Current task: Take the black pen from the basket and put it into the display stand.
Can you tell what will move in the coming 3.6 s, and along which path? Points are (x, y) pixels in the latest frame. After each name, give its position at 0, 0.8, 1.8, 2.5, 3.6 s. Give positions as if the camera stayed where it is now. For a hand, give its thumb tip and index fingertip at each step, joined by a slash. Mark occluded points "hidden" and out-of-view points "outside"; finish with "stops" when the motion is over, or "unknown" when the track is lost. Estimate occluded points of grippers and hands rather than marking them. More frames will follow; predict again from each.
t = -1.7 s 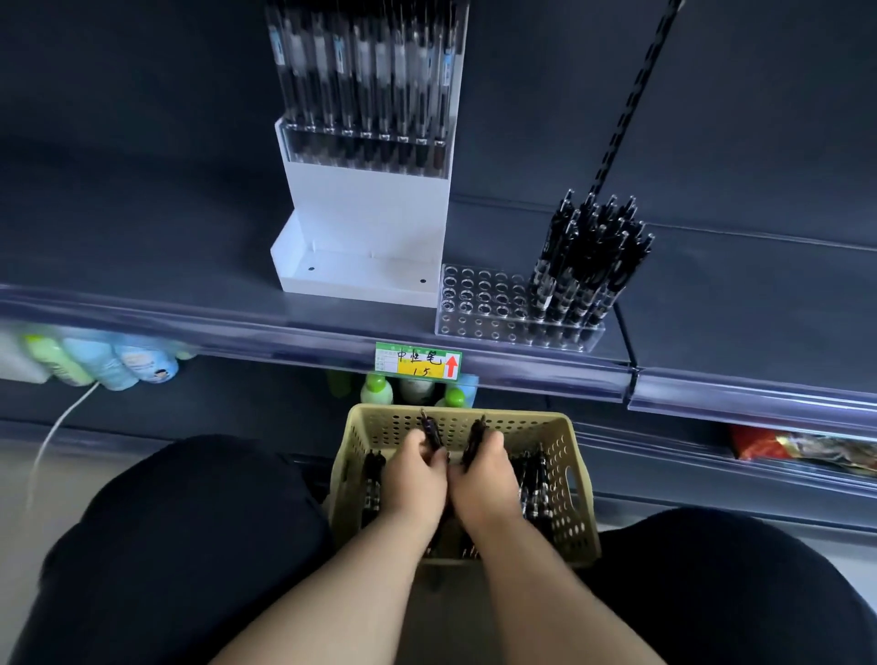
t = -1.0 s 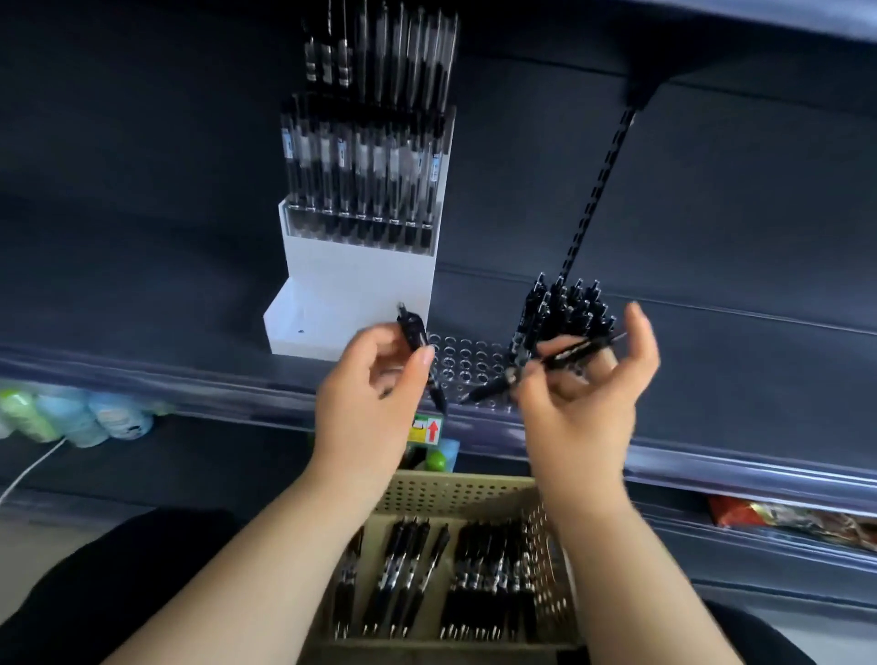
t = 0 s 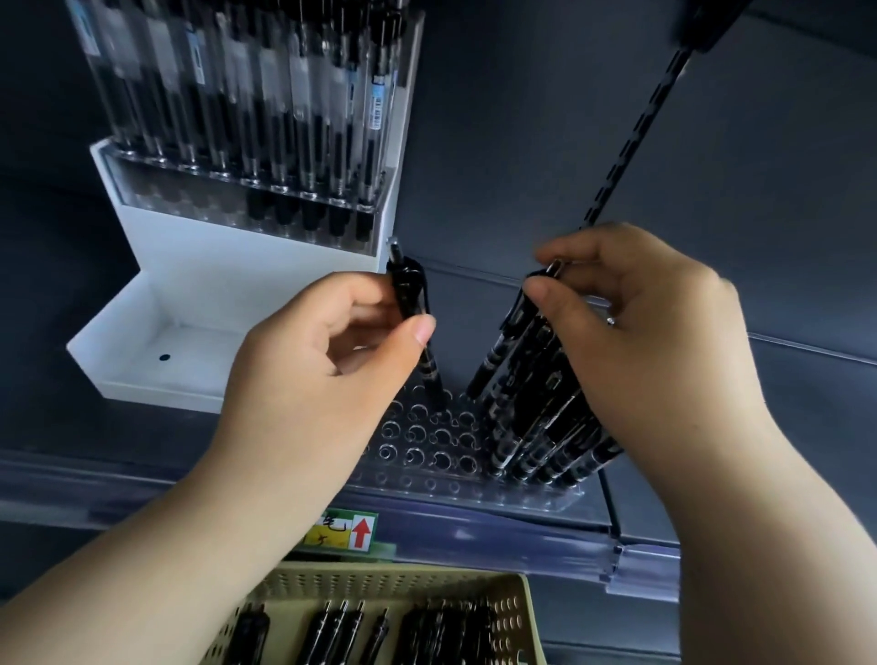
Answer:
black retractable pen: (417, 326) (422, 329) (423, 321) (467, 317) (492, 364)
black retractable pen: (513, 333) (494, 357) (490, 353) (495, 347) hidden
left hand: (436, 321)/(435, 303) (443, 333)/(446, 311) (445, 331)/(450, 310) (483, 313)/(486, 285) (509, 372)/(485, 367)
right hand: (523, 279)/(522, 251) (509, 304)/(484, 303) (498, 311)/(501, 318) (514, 302)/(516, 272) (543, 303)/(530, 299)

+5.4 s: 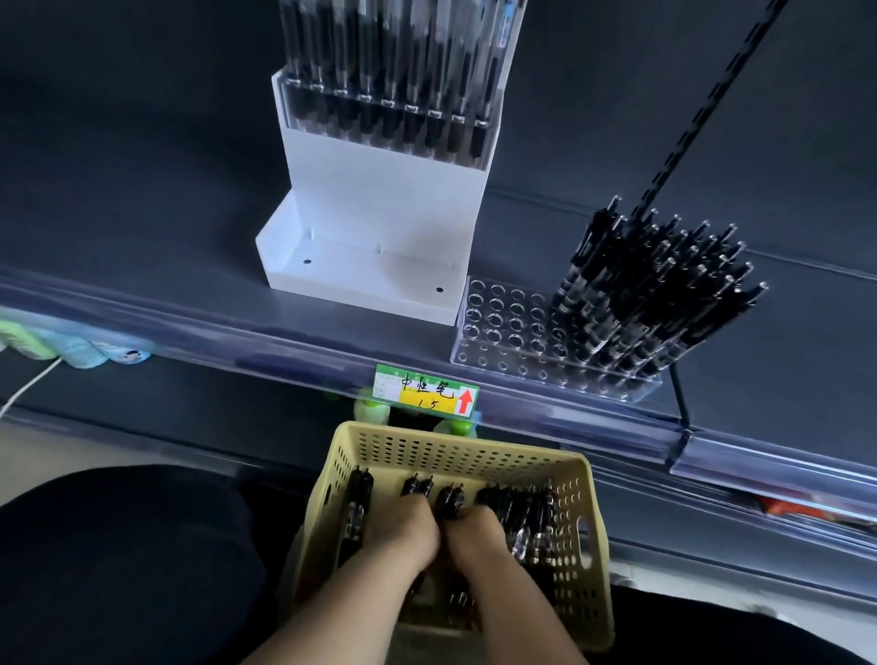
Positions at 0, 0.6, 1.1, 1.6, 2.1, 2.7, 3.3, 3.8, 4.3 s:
black retractable pen: hidden (437, 493) (487, 458) (599, 167) (559, 235) (544, 218) (562, 225) (598, 297) (597, 301)
black retractable pen: (451, 507) (459, 490) (537, 449) (712, 184) (630, 241) (611, 259) (609, 269) hidden hidden
right hand: (446, 521)/(445, 530) (445, 494)/(456, 504) (514, 428)/(516, 434) (711, 105)/(771, 95) (611, 206)/(631, 191) (599, 220)/(619, 210) (625, 233)/(621, 213) (651, 204)/(648, 196) (676, 198)/(666, 198)

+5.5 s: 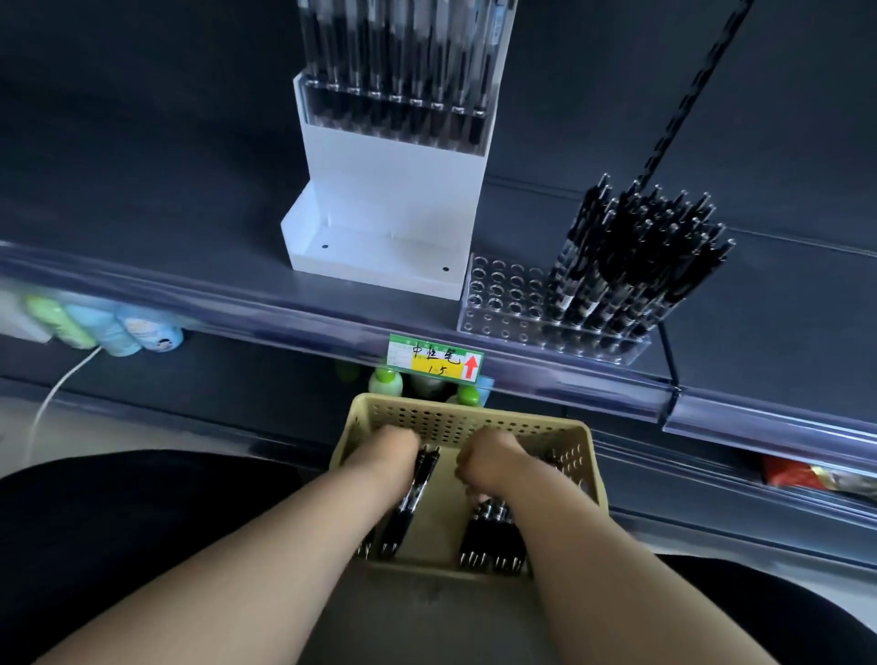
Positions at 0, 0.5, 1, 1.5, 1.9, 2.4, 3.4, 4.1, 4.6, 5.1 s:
black retractable pen: (403, 502) (427, 482) (428, 487) (465, 384) (516, 197) (507, 191) (520, 208) (560, 267) hidden hidden
black retractable pen: (414, 502) (439, 477) (440, 480) (482, 384) (624, 149) (582, 198) (560, 224) stops
left hand: (409, 453)/(404, 454) (406, 476)/(403, 483) (431, 476)/(421, 477) (472, 380)/(475, 378) (541, 184)/(538, 161) (525, 174)/(528, 157) (534, 198)/(540, 177) (567, 251)/(564, 240) (523, 270)/(525, 251) (390, 453)/(388, 450)
right hand: (463, 468)/(465, 465) (434, 482)/(448, 486) (419, 466)/(436, 475) (468, 358)/(496, 381) (647, 79)/(691, 51) (589, 130)/(603, 127) (583, 158)/(574, 186) (617, 143)/(599, 169) (580, 216)/(573, 250) (518, 478)/(515, 487)

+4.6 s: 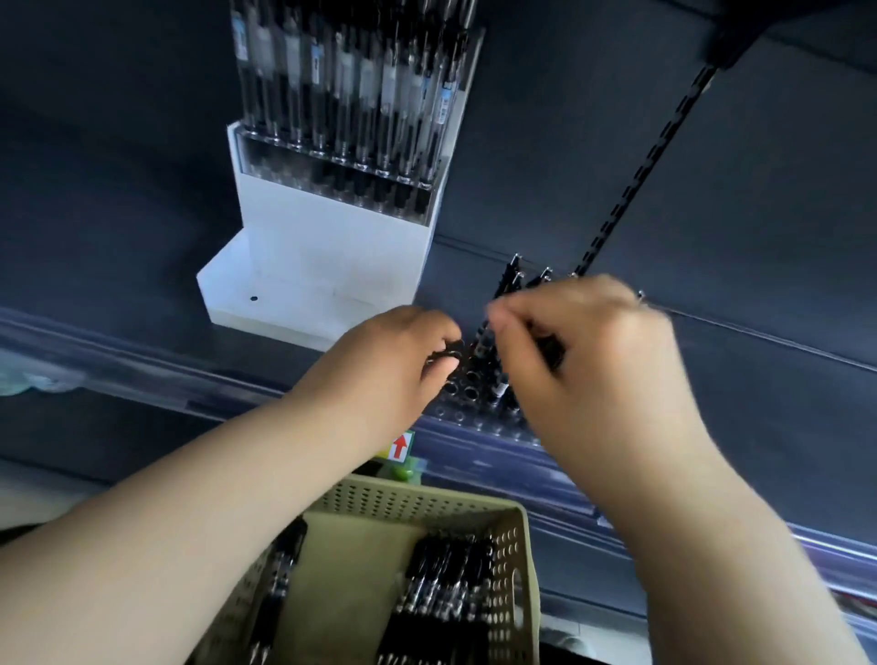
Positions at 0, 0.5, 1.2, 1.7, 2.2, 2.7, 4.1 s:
black retractable pen: hidden hidden (336, 561) (360, 561) (345, 549) (351, 536) (421, 250)
black retractable pen: hidden hidden (398, 574) (377, 561) (362, 549) (372, 527) (512, 301)
left hand: (455, 352)/(459, 330) (299, 540)/(300, 533) (314, 561)/(317, 552) (337, 561)/(348, 587) (339, 566)/(331, 567) (355, 547)/(353, 534) (443, 271)/(436, 253)
right hand: (506, 313)/(500, 346) (442, 574)/(439, 582) (378, 602)/(397, 609) (345, 581)/(359, 601) (341, 565)/(347, 590) (364, 541)/(369, 524) (511, 274)/(512, 255)

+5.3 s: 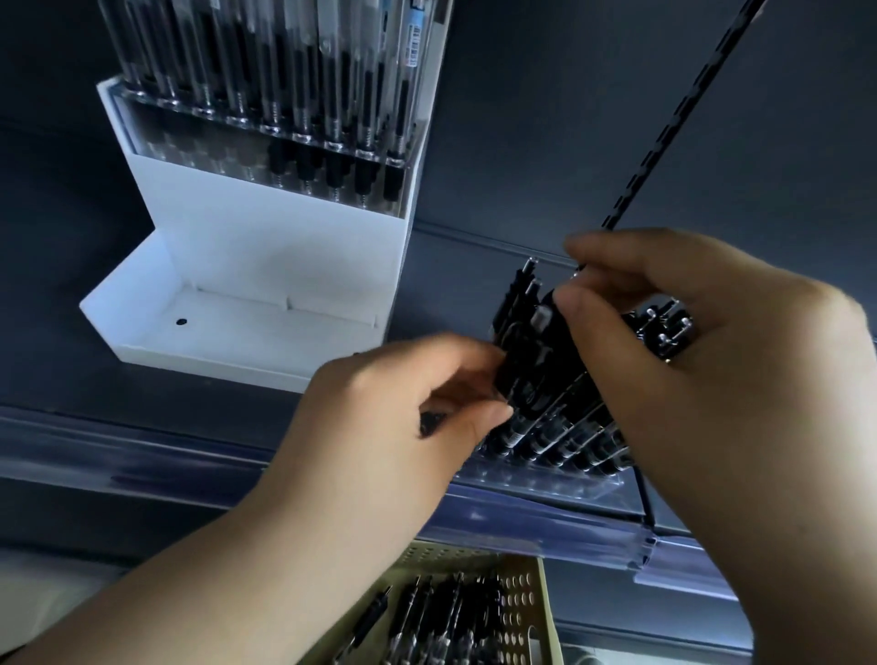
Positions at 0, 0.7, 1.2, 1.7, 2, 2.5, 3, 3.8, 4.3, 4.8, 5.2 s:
black retractable pen: (308, 624) (308, 624) (308, 624) (330, 573) (364, 585) (371, 567) (338, 510) (378, 285) (354, 295) (362, 295) (441, 297)
black retractable pen: (363, 625) (363, 625) (363, 625) (363, 625) (375, 603) (379, 595) (385, 606) (494, 296) (476, 308) (469, 314) (469, 303)
left hand: (510, 417)/(522, 354) (504, 420)/(491, 401) (417, 515)/(410, 505) outside/(307, 643) (327, 590)/(325, 604) (341, 627)/(348, 625) (314, 631)/(307, 566) (363, 275)/(374, 243) (321, 275)/(331, 242) (337, 274)/(340, 241) (431, 304)/(445, 265)

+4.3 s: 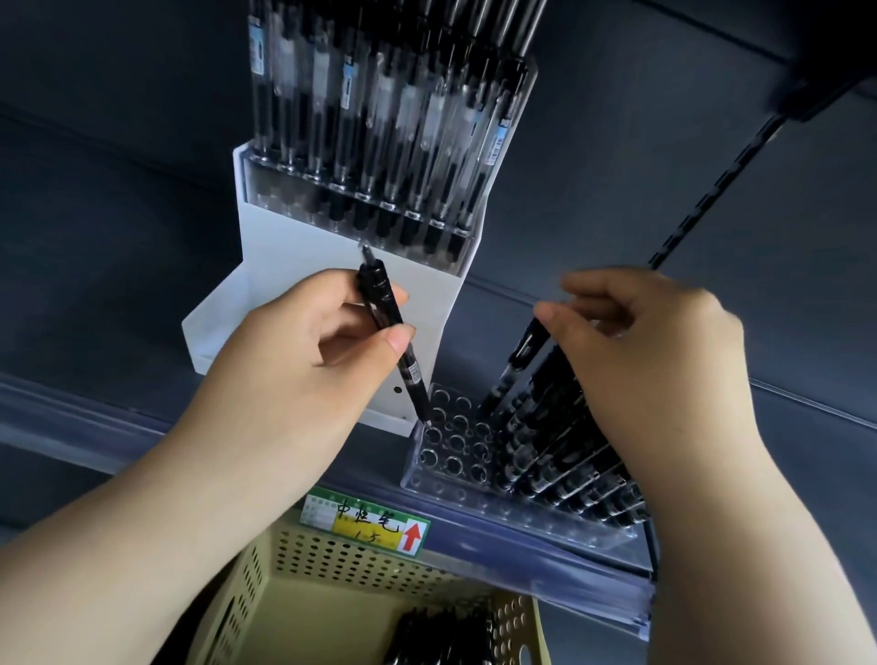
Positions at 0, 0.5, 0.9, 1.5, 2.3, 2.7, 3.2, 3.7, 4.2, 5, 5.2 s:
black retractable pen: (396, 333) (402, 348) (489, 372) (537, 418) hidden hidden hidden hidden hidden hidden hidden
black retractable pen: hidden hidden hidden hidden hidden outside outside outside outside (404, 602) (427, 403)
black retractable pen: hidden hidden hidden hidden hidden hidden hidden outside outside outside (587, 536)
beige perforated plastic basket: (370, 607) (370, 607) (370, 607) (370, 607) (370, 607) (379, 639) outside outside stops
left hand: (416, 330)/(425, 304) (422, 328)/(431, 304) (492, 359)/(509, 329) (526, 381)/(510, 370) (398, 595)/(402, 592) outside outside outside outside (434, 604)/(423, 575) (458, 423)/(438, 359)
right hand: (538, 295)/(546, 271) (543, 310)/(523, 319) (552, 308)/(531, 314) (611, 294)/(581, 281) (425, 638)/(411, 604) outside outside outside outside (488, 650)/(508, 622) (642, 468)/(617, 450)

